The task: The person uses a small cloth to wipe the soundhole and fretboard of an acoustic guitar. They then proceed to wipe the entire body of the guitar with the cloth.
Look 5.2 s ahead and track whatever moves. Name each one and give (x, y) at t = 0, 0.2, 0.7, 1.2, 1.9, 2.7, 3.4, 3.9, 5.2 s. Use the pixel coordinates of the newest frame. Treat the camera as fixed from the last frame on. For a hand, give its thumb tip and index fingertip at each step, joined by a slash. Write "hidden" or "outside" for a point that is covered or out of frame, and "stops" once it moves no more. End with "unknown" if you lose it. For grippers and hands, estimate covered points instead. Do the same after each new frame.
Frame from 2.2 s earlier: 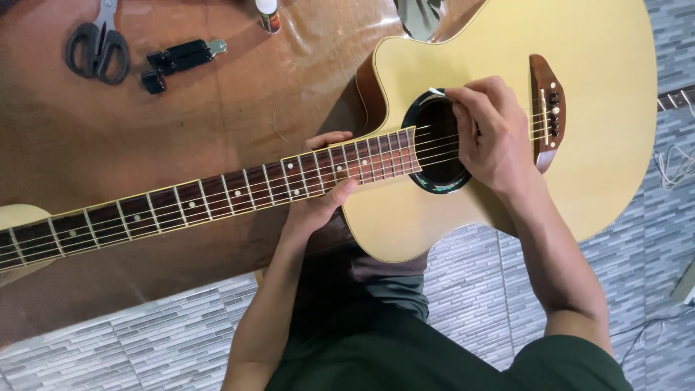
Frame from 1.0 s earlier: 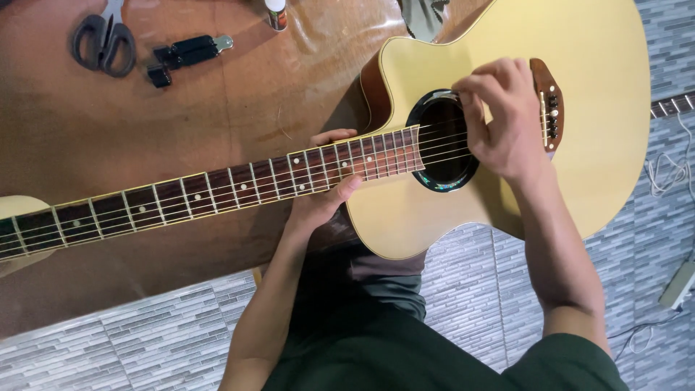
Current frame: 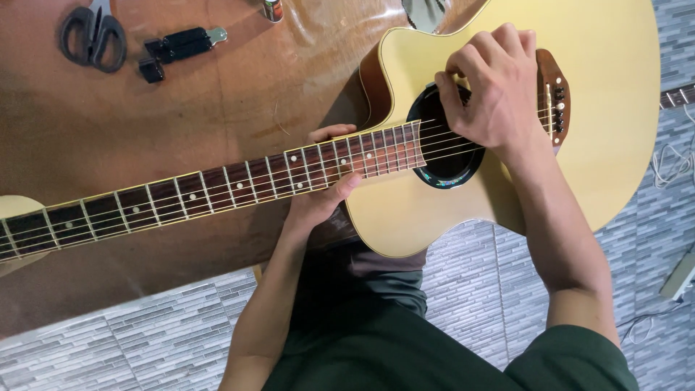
right hand: (439, 69)/(457, 75) (439, 68)/(457, 71) (440, 68)/(459, 70) (443, 68)/(460, 70) (428, 75)/(445, 80) (435, 72)/(451, 77) (431, 75)/(445, 78) (424, 80)/(437, 86) (426, 82)/(441, 86)

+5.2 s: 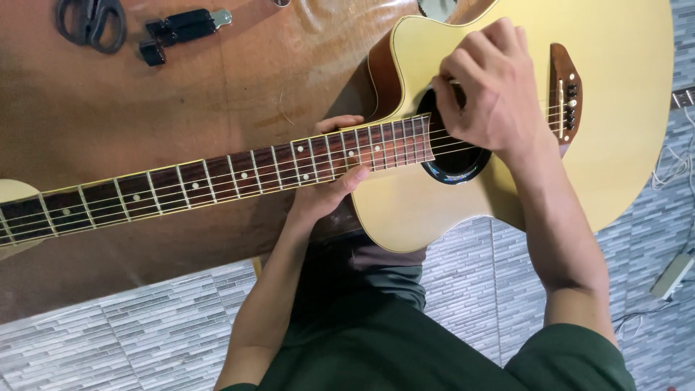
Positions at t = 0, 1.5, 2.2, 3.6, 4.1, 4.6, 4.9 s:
small thin tool with a pale tip: hidden hidden hidden (446, 71) (480, 74) (473, 65) (468, 68)
right hand: (438, 74)/(453, 78) (442, 67)/(457, 70) (445, 64)/(460, 65) (454, 59)/(457, 64) (464, 78)/(469, 79) (461, 64)/(470, 67) (456, 65)/(465, 68)

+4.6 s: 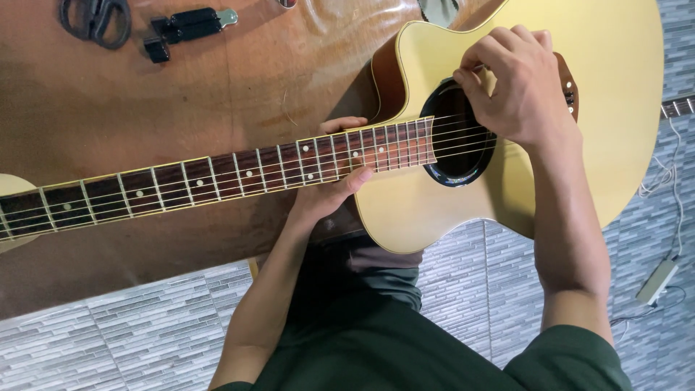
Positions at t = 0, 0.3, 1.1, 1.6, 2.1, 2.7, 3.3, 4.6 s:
small thin tool with a pale tip: (474, 71) (469, 73) (456, 81) (451, 85) (450, 85) hidden hidden (464, 68)
right hand: (462, 70)/(471, 72) (458, 71)/(466, 74) (444, 80)/(454, 78) (440, 81)/(450, 81) (436, 80)/(449, 79) (442, 73)/(455, 71) (432, 82)/(445, 83) (414, 113)/(462, 60)

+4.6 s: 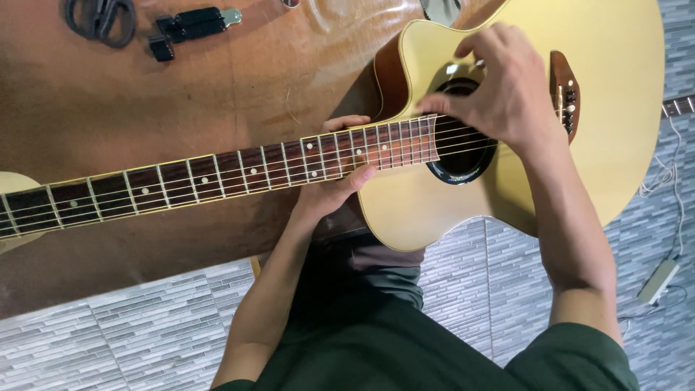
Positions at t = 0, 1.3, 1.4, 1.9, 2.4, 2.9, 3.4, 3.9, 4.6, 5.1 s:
small thin tool with a pale tip: (467, 66) hidden hidden hidden hidden hidden hidden hidden (505, 66) (457, 79)
right hand: (417, 112)/(464, 59) (458, 72)/(464, 70) (456, 74)/(461, 73) (449, 73)/(452, 73) (445, 71)/(452, 72) (442, 72)/(450, 71) (447, 75)/(450, 71) (438, 83)/(443, 79) (504, 65)/(503, 67) (464, 74)/(459, 76)

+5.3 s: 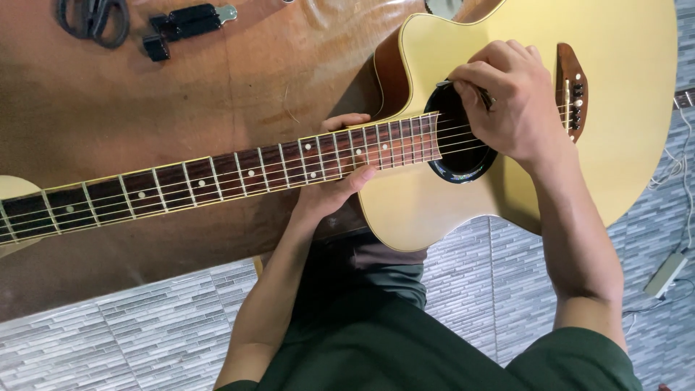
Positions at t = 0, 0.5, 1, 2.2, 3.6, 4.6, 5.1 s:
small thin tool with a pale tip: (451, 81) (464, 80) (465, 76) hidden hidden (472, 61) (470, 64)
right hand: (463, 77)/(453, 79) (443, 84)/(460, 86) (454, 76)/(462, 77) (455, 63)/(457, 72) (465, 55)/(468, 58) (488, 64)/(479, 63) (479, 63)/(476, 62)

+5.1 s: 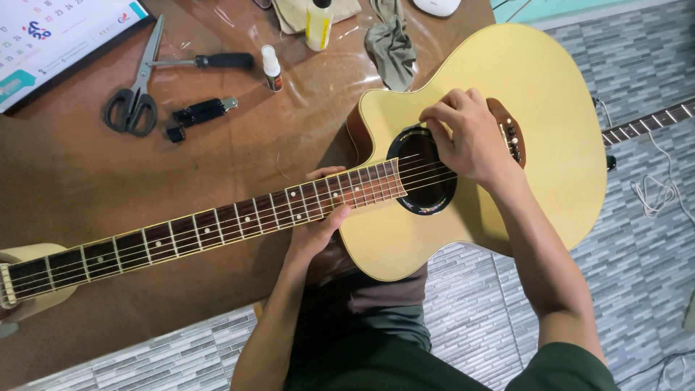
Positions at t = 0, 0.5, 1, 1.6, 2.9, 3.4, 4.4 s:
right hand: (429, 121)/(426, 120) (419, 121)/(425, 117) (411, 121)/(424, 121) (411, 122)/(423, 122) (412, 119)/(423, 122) (405, 124)/(416, 127) (417, 132)/(420, 128)

